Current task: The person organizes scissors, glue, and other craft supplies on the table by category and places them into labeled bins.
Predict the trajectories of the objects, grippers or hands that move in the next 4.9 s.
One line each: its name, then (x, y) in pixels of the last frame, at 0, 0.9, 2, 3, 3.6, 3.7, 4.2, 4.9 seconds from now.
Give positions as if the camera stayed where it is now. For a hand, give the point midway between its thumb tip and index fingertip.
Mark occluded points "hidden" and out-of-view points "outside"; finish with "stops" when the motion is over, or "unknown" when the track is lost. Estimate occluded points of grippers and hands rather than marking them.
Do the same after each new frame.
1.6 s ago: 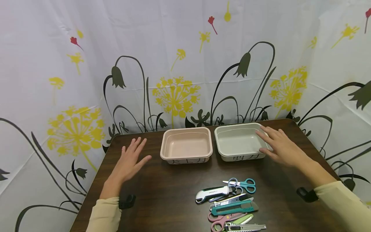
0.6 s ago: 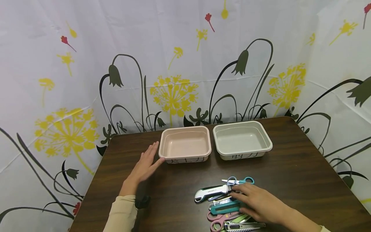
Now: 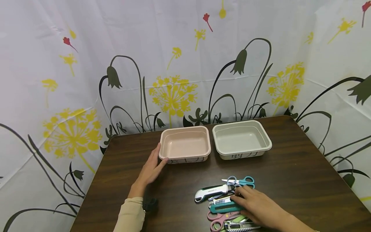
teal utility knife: (231, 207) (230, 207) (212, 169) (197, 151) (192, 153) (191, 154) (189, 155) hidden
right hand: (226, 203) (229, 202) (211, 167) (195, 150) (188, 151) (187, 151) (184, 154) (185, 157)

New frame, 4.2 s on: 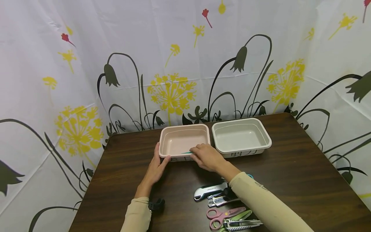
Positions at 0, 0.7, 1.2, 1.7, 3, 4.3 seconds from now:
silver and black utility knife: (243, 225) (243, 225) (243, 225) (243, 225) (240, 226) (225, 189)
right hand: (184, 153) (185, 156) (193, 167) (220, 207) (235, 221) (223, 185)

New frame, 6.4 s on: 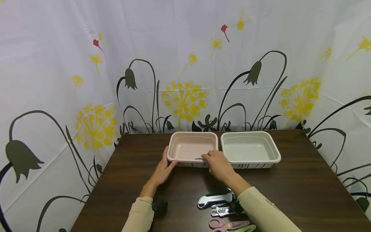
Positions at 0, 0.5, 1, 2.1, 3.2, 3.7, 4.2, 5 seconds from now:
white utility knife with ribbed slider track: (225, 211) (225, 211) (225, 211) (225, 211) (225, 211) (229, 211) (229, 211) (236, 213)
right hand: (199, 158) (196, 159) (189, 161) (193, 164) (227, 207) (228, 207) (227, 208) (235, 209)

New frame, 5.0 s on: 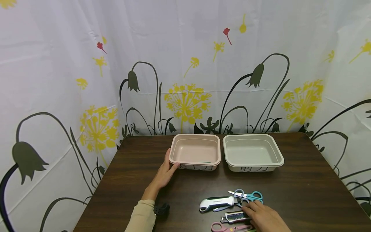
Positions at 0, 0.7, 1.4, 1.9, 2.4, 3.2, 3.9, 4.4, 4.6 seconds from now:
white utility knife with ribbed slider track: (239, 217) (231, 198) (211, 172) (205, 163) (201, 160) (198, 161) (198, 157) stops
right hand: (237, 212) (231, 195) (211, 170) (205, 163) (201, 160) (194, 159) (194, 161) (199, 165) (203, 171)

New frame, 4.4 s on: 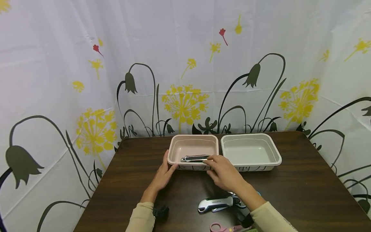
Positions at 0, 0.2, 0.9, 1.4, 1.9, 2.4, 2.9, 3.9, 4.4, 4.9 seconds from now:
large white and black utility knife: (216, 204) (216, 204) (216, 203) (216, 204) (216, 204) (217, 206) (214, 196) (207, 165) (202, 161) (201, 159)
right hand: (198, 166) (201, 172) (214, 195) (214, 201) (215, 201) (216, 202) (215, 194) (208, 165) (202, 160) (198, 158)

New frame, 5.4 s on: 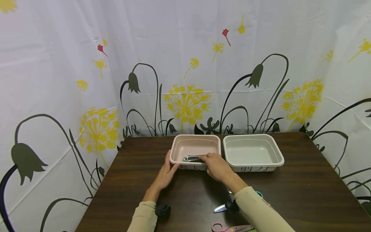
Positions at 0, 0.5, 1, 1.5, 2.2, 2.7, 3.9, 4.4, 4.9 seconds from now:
right hand: (197, 161) (194, 162) (195, 162) (196, 162) (211, 181) (222, 218) (222, 231) (222, 231) (225, 229)

